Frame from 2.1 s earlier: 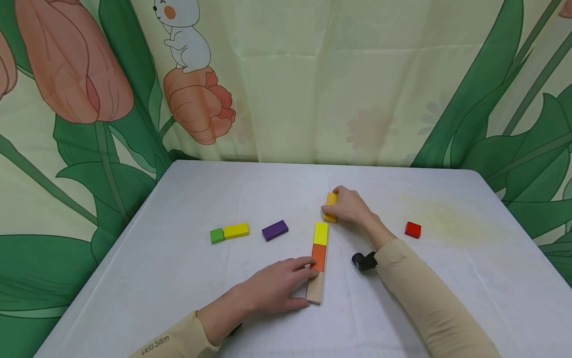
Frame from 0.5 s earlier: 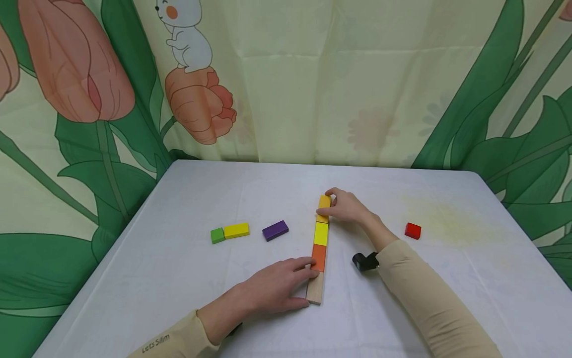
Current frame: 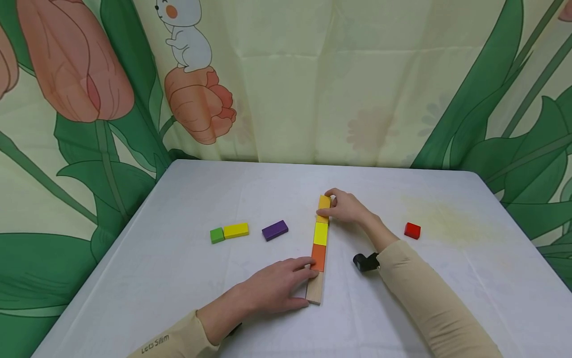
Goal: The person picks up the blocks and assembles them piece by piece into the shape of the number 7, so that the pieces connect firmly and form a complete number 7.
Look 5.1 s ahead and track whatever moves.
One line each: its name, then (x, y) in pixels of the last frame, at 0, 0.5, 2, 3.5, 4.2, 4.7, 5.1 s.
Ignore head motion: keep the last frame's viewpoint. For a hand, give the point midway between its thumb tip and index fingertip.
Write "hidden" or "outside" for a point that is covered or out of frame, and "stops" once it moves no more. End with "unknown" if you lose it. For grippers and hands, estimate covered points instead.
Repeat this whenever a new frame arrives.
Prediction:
right hand: (325, 205) (325, 205) (325, 205) (357, 210) (395, 217) (415, 230) (418, 232)

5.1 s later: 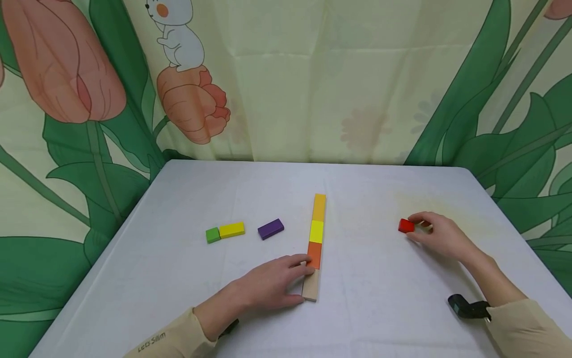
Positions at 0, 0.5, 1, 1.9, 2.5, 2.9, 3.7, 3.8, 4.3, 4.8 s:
small red block: (407, 226) (406, 226) (387, 215) (346, 196) (334, 188) (329, 189) (327, 190) (326, 190) (321, 189) (320, 189)
right hand: (411, 229) (410, 228) (391, 216) (349, 196) (337, 188) (331, 190) (331, 188) (330, 188) (326, 188) (324, 188)

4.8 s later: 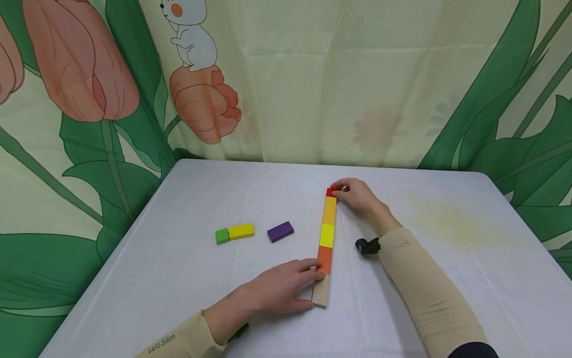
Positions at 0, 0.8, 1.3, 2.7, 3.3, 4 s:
purple rectangular block: (281, 231) (281, 231) (281, 231) (281, 231) (282, 230) (289, 219)
left hand: (323, 294) (323, 294) (323, 295) (310, 270) (288, 233) (292, 221)

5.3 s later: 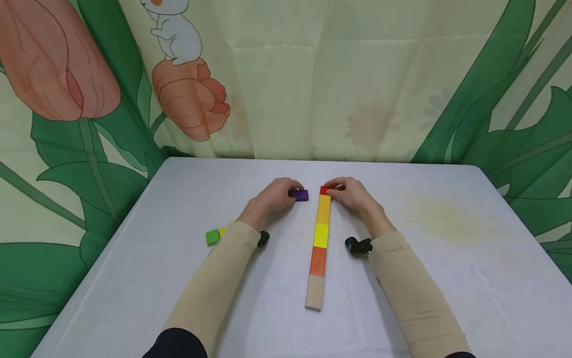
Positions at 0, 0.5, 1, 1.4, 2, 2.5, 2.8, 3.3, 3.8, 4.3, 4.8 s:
purple rectangular block: (299, 195) (305, 192) stops
left hand: (302, 196) (309, 192) (313, 189) (314, 189) (315, 189) (315, 190) (315, 190) (315, 190) (306, 185) (276, 195) (240, 222)

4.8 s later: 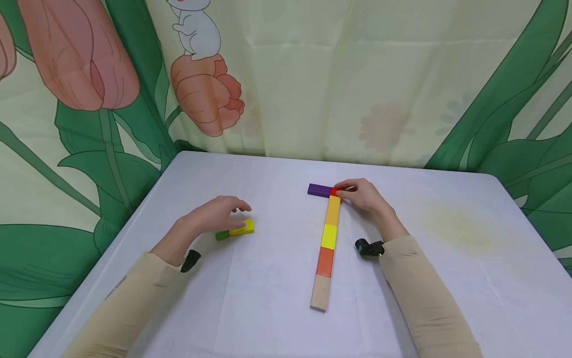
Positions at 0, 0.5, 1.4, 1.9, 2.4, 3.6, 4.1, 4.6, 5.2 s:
left hand: (250, 219) (244, 227) (242, 229) (242, 231) (242, 231) (281, 203) (283, 205) (288, 205) (316, 198)

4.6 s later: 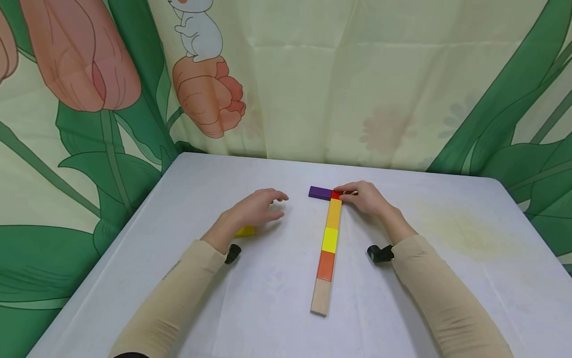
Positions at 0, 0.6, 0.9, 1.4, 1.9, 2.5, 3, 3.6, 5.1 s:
left hand: (289, 208) (318, 201) (317, 200) (314, 199) (313, 197) (300, 202) (282, 210) (259, 222) (251, 229)

